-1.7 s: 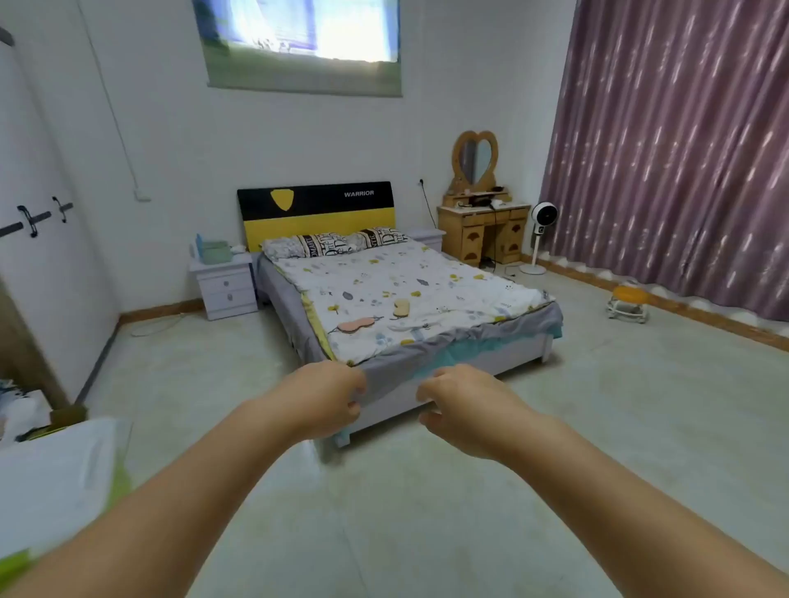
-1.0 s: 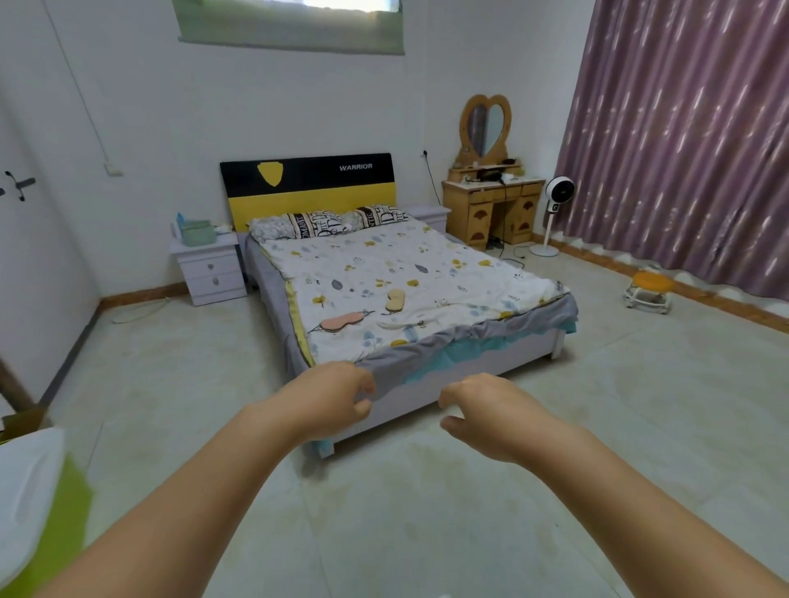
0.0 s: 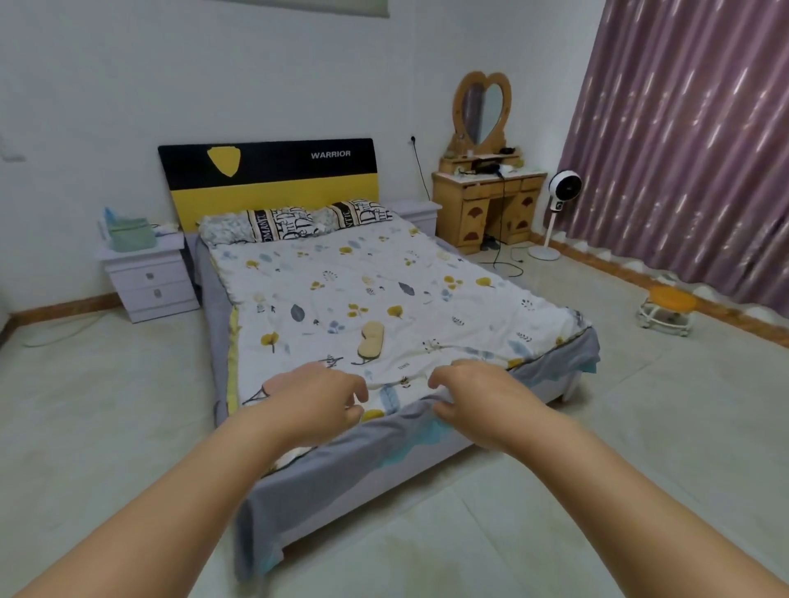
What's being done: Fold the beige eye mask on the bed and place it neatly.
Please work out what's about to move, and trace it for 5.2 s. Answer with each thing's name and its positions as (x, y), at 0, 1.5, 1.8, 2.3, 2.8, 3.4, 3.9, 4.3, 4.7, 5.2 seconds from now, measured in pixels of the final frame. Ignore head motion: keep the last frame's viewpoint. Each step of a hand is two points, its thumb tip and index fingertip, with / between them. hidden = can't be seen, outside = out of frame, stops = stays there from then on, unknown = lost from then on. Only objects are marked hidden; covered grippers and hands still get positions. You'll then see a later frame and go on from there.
left hand: (363, 399)/(369, 395) (382, 273)/(379, 276) (383, 288)/(379, 292) (378, 317)/(375, 321) (368, 344)/(362, 347) (364, 353)/(353, 351) (358, 341)/(356, 338) (360, 340)/(362, 338) (362, 333)/(364, 338) (364, 336)/(356, 328)
right hand: (431, 392)/(432, 380) (413, 259)/(409, 261) (408, 269)/(405, 273) (397, 299)/(392, 303) (386, 323)/(383, 325) (378, 327)/(378, 327) (391, 325)/(394, 322) (387, 326)/(383, 316) (371, 340)/(364, 336) (372, 344)/(366, 332)

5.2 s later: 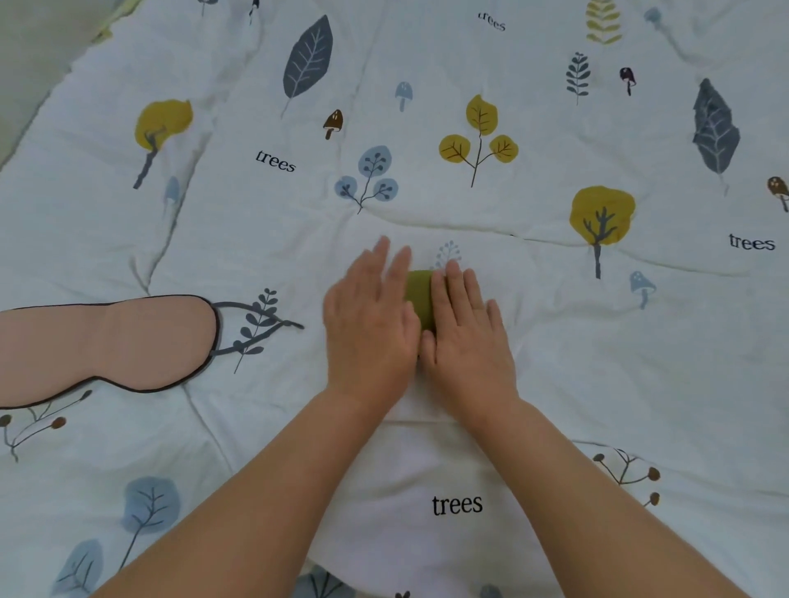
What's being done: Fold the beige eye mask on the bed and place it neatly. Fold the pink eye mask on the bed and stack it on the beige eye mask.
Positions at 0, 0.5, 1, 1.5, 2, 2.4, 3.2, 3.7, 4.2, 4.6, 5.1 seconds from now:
beige eye mask with green back: (420, 298) (419, 316) (436, 315) (528, 279) stops
pink eye mask with gray back: (101, 344) (101, 344) (101, 344) (101, 344) (101, 344) (101, 344) (124, 337) (140, 333) (277, 311) (338, 325) (314, 322)
left hand: (404, 303)/(400, 249) (413, 323)/(401, 267) (395, 303)/(403, 281) (493, 267)/(490, 254) (472, 260)/(455, 259) (385, 318)/(383, 323) outside outside (135, 318)/(126, 283) (240, 340)/(239, 337) (263, 342)/(242, 338)
right hand: (428, 325)/(439, 264) (422, 337)/(437, 278) (478, 296)/(478, 297) (573, 270)/(568, 279) (580, 286)/(579, 282) (488, 339)/(475, 323) (216, 336)/(224, 354) (192, 345)/(202, 370) (317, 300)/(318, 286) (342, 328)/(347, 307) (289, 392)/(273, 381)

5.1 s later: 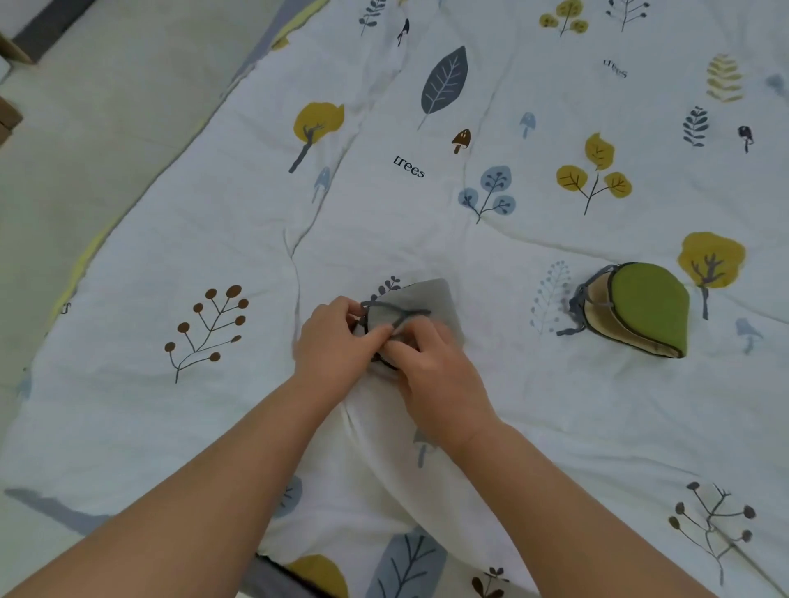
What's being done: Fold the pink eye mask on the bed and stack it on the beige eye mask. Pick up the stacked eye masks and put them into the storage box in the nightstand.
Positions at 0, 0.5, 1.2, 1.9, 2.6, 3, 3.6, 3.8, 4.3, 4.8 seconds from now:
beige eye mask with green back: (640, 308) (640, 308) (640, 308) (640, 308) (640, 308) (640, 308) (627, 347) (627, 351) hidden hidden
pink eye mask with gray back: (415, 314) (408, 322) (407, 327) (409, 327) (551, 301) (630, 291) (591, 305) (591, 309) (598, 300) (710, 228)
left hand: (393, 320)/(370, 314) (372, 306)/(372, 271) (391, 331)/(376, 284) (374, 318)/(366, 310) (555, 265)/(547, 246) (657, 257)/(639, 244) (614, 282)/(578, 288) (620, 286)/(584, 290) (659, 259)/(618, 267) unknown
right hand: (409, 369)/(395, 357) (429, 356)/(410, 314) (402, 331)/(421, 280) (444, 300)/(447, 308) (639, 286)/(646, 304) (740, 279)/(741, 294) (673, 292)/(662, 312) (671, 292)/(652, 317) (739, 273)/(718, 310) unknown

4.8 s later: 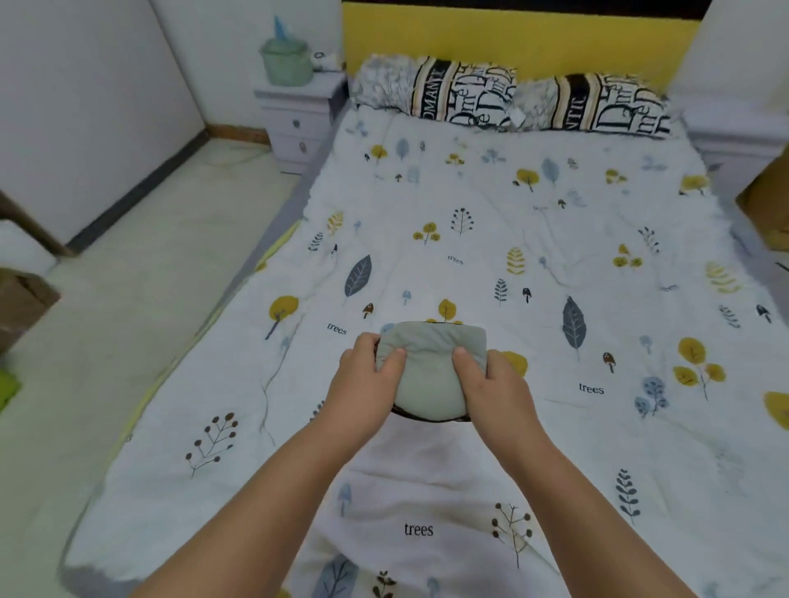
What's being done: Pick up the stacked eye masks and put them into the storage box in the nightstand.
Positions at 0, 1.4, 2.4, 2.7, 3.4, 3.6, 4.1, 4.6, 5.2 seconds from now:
pink eye mask with gray back: (432, 367) outside outside outside outside outside outside outside outside

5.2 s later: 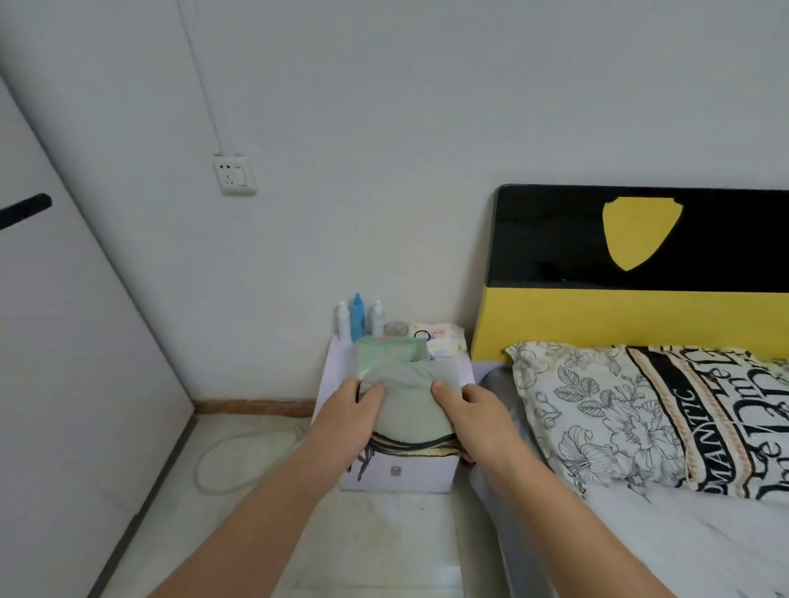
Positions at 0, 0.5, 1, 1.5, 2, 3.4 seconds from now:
beige eye mask with green back: (412, 450) (390, 349) (398, 343) hidden hidden hidden
pink eye mask with gray back: (409, 402) (392, 329) (398, 329) (394, 359) (391, 382) (390, 337)
left hand: (375, 377)/(378, 389) (372, 311)/(371, 316) (381, 315)/(382, 321) (381, 346)/(381, 352) (377, 371)/(376, 377) (378, 339)/(378, 348)
right hand: (434, 379)/(452, 411) (409, 311)/(417, 328) (411, 316)/(417, 324) (405, 348)/(407, 358) (403, 373)/(401, 378) (402, 342)/(401, 340)

